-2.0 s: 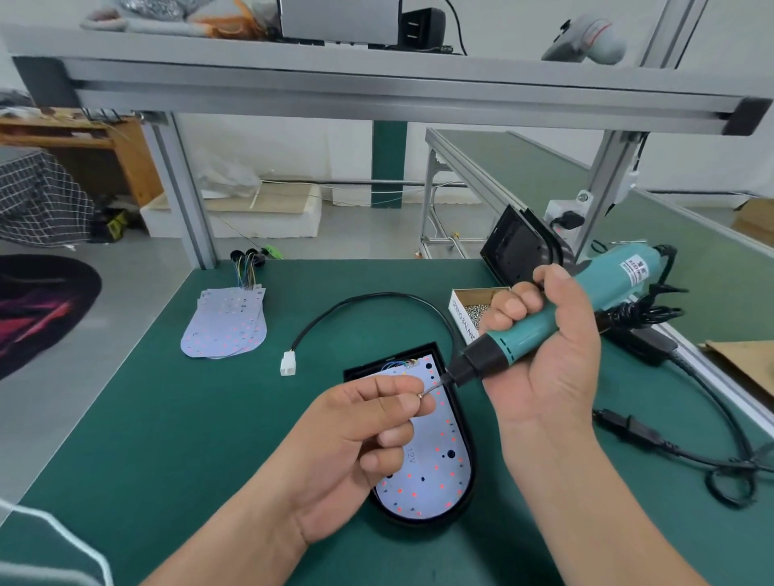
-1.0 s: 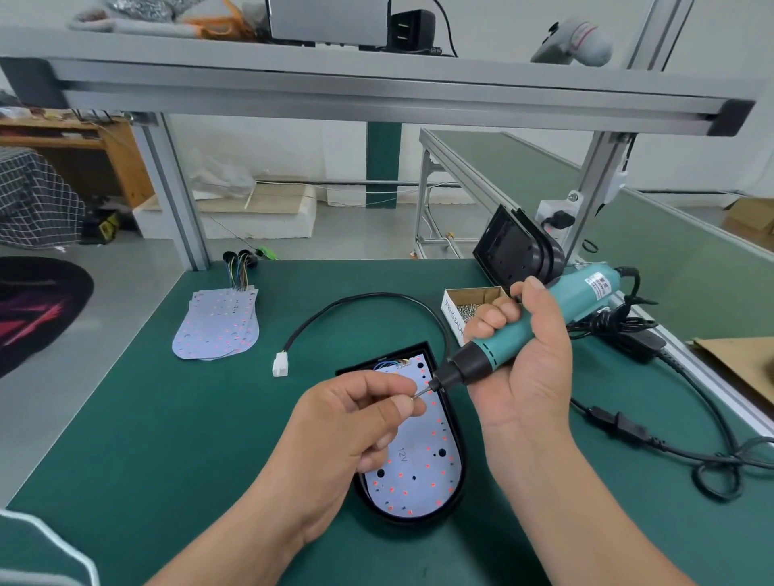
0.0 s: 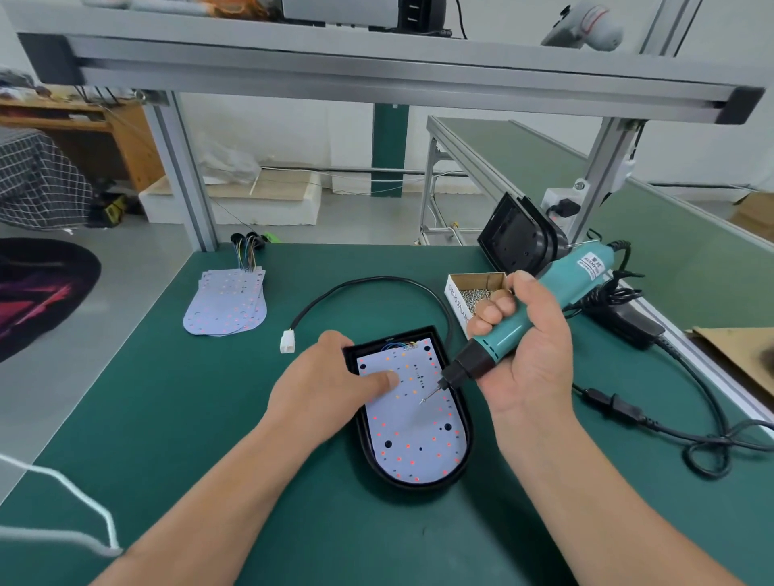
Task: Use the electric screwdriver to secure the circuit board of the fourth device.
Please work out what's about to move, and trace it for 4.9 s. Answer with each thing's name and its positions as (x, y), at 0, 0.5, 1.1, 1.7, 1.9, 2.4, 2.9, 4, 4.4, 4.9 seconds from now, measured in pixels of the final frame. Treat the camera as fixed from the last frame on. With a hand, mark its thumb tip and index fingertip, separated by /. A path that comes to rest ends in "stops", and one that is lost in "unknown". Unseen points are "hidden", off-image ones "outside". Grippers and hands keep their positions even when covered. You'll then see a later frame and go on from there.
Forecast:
teal electric screwdriver: (536, 308) (513, 319) (508, 320) (511, 316) (509, 317) (498, 326) (528, 316) (559, 315) (565, 303) (560, 314)
left hand: (394, 372)/(353, 356) (394, 374)/(345, 370) (393, 374)/(351, 361) (393, 372)/(350, 357) (392, 373)/(350, 355) (393, 371)/(348, 354) (395, 368)/(349, 329) (440, 405)/(435, 409) (434, 404)/(426, 415) (422, 399)/(430, 374)
right hand: (506, 277)/(511, 287) (474, 304)/(483, 308) (453, 318)/(462, 324) (452, 327)/(459, 325) (449, 333)/(462, 336) (427, 352)/(432, 344) (470, 319)/(479, 327) (536, 284)/(537, 291) (520, 280)/(524, 291) (535, 278)/(536, 291)

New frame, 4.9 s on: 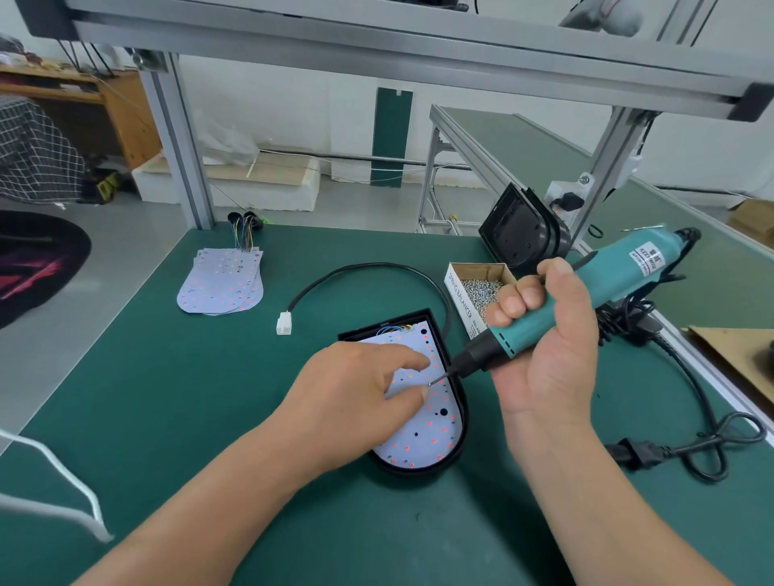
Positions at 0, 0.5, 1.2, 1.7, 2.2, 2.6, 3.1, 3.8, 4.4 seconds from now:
teal electric screwdriver: (566, 302) (551, 300) (546, 308) (555, 307) (568, 302) (559, 304) (558, 301) (548, 308) (532, 306)
left hand: (421, 384)/(429, 360) (377, 346)/(384, 350) (355, 346)/(372, 330) (409, 353)/(422, 368) (417, 395)/(436, 380) (418, 395)/(438, 383) (412, 399)/(433, 384) (414, 390)/(433, 370) (413, 389)/(376, 377)
right hand: (542, 265)/(543, 279) (516, 271)/(523, 284) (525, 271)/(528, 280) (536, 270)/(539, 277) (549, 264)/(551, 271) (541, 267)/(540, 275) (538, 265)/(540, 274) (535, 263)/(533, 278) (500, 273)/(505, 285)

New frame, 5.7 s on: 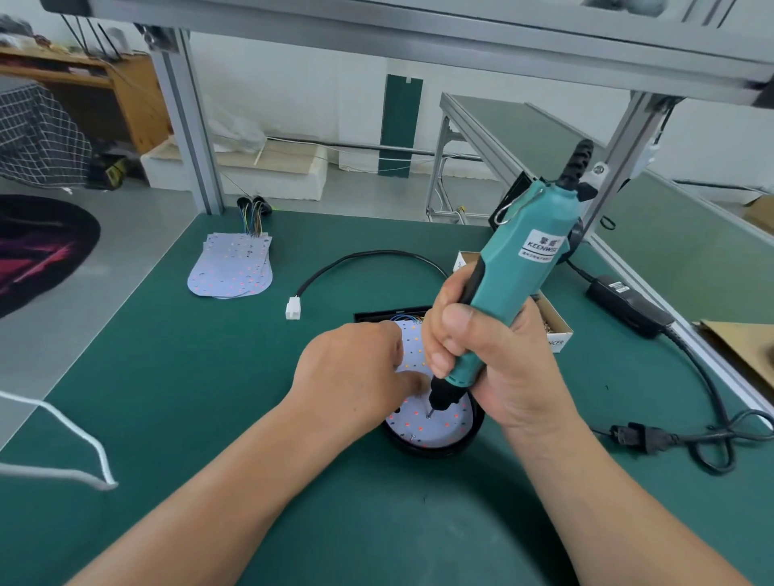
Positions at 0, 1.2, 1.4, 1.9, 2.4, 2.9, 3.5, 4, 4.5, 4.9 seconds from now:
teal electric screwdriver: (505, 288) (581, 287) (586, 287) (581, 288) (581, 288) (583, 287) (569, 289) (585, 287) (579, 267) (563, 263)
left hand: (422, 372)/(383, 362) (417, 347)/(424, 358) (434, 360)/(447, 361) (431, 368)/(438, 355) (432, 370)/(439, 357) (431, 367)/(435, 356) (425, 362)/(433, 350) (420, 355)/(419, 352) (417, 373)/(410, 385) (414, 373)/(412, 384)
right hand: (440, 314)/(448, 314) (571, 250)/(569, 253) (578, 248)/(577, 252) (571, 248)/(569, 251) (566, 250)/(566, 253) (565, 248)/(567, 255) (557, 246)/(556, 259) (579, 245)/(575, 260) (549, 237)/(559, 249) (525, 240)/(536, 248)

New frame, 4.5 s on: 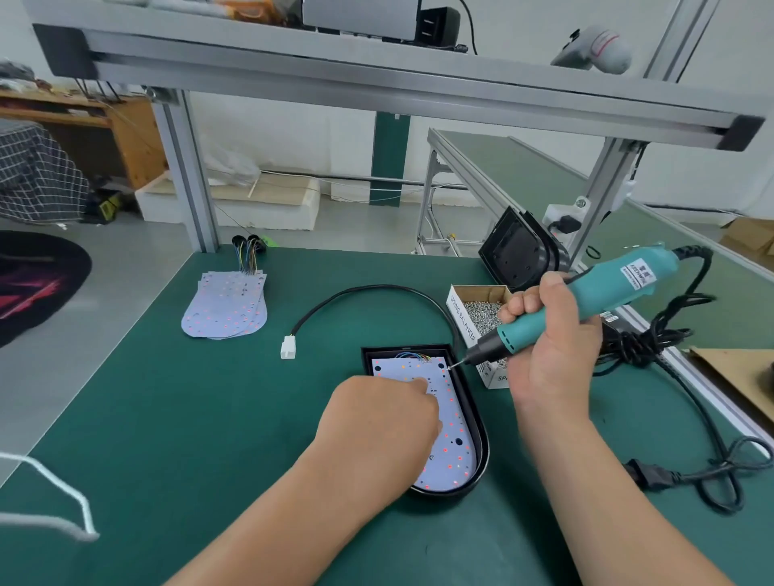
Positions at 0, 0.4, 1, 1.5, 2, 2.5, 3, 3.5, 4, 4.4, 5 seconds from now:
teal electric screwdriver: (568, 304) (552, 301) (506, 275) (514, 281) (570, 307) (574, 310) (569, 310) (573, 312) stops
left hand: (414, 412)/(407, 426) (411, 413)/(410, 424) (401, 417)/(409, 428) (403, 415)/(407, 429) (412, 430)/(427, 424) (417, 474)/(418, 467) (392, 382)/(416, 396) (361, 353)/(375, 326) (372, 345)/(392, 340) (355, 360)/(373, 341) (416, 374)/(428, 378)
right hand: (537, 276)/(548, 287) (515, 279)/(526, 287) (454, 277)/(469, 284) (456, 286)/(463, 276) (570, 265)/(556, 274) (563, 268)/(557, 277) (561, 269)/(553, 278) (569, 267)/(559, 277) (570, 269)/(561, 278) stops

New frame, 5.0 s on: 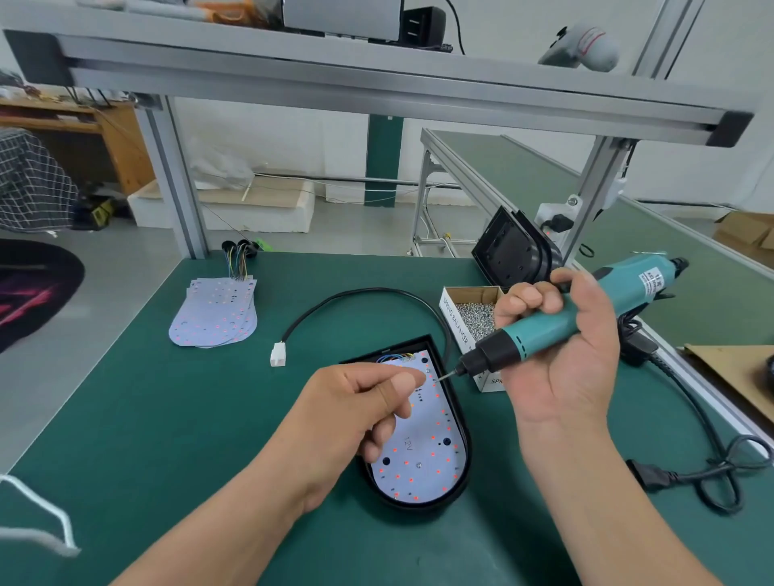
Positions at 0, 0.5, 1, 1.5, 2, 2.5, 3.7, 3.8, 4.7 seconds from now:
teal electric screwdriver: (568, 315) (557, 318) (560, 317) (559, 316) (559, 316) (562, 316) (564, 315) (565, 315) (551, 317)
left hand: (406, 381)/(418, 385) (421, 384)/(420, 401) (419, 395)/(429, 387) (423, 398)/(427, 381) (431, 408)/(427, 388) (414, 384)/(417, 387) (422, 396)/(424, 382) (422, 396)/(421, 383) (410, 390)/(411, 380)
right hand: (562, 273)/(555, 281) (552, 275)/(542, 282) (555, 273)/(545, 281) (551, 273)/(542, 281) (551, 272)/(543, 279) (558, 272)/(548, 280) (558, 273)/(549, 279) (560, 271)/(550, 279) (556, 275)/(532, 285)

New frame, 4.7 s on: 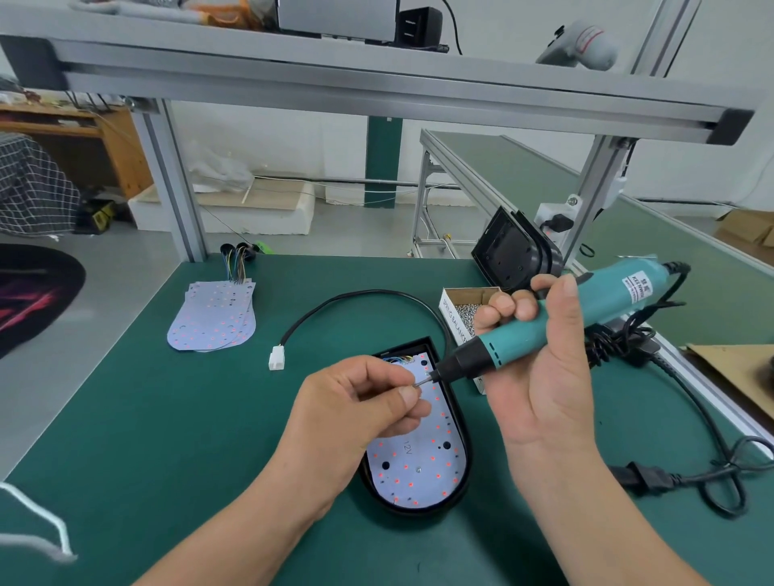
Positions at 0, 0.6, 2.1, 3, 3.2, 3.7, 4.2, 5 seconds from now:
teal electric screwdriver: (550, 319) (548, 322) (516, 314) (525, 304) (558, 307) (612, 356) (592, 363) (599, 370)
black housing with white LED board and cable: (409, 426) (409, 427) (437, 460) (435, 458) (429, 436) (422, 410) (420, 391) (416, 392)
left hand: (409, 394)/(410, 384) (390, 416)/(346, 349) (406, 451)/(403, 417) (401, 444)/(404, 422) (396, 430)/(400, 408) (389, 394)/(395, 368) (390, 382)/(396, 360) (419, 414)/(441, 425)
right hand: (555, 277)/(531, 287) (547, 277)/(530, 289) (477, 289)/(483, 300) (481, 293)/(469, 281) (547, 260)/(525, 274) (590, 335)/(592, 322) (579, 363)/(587, 349) (431, 365)/(436, 298)

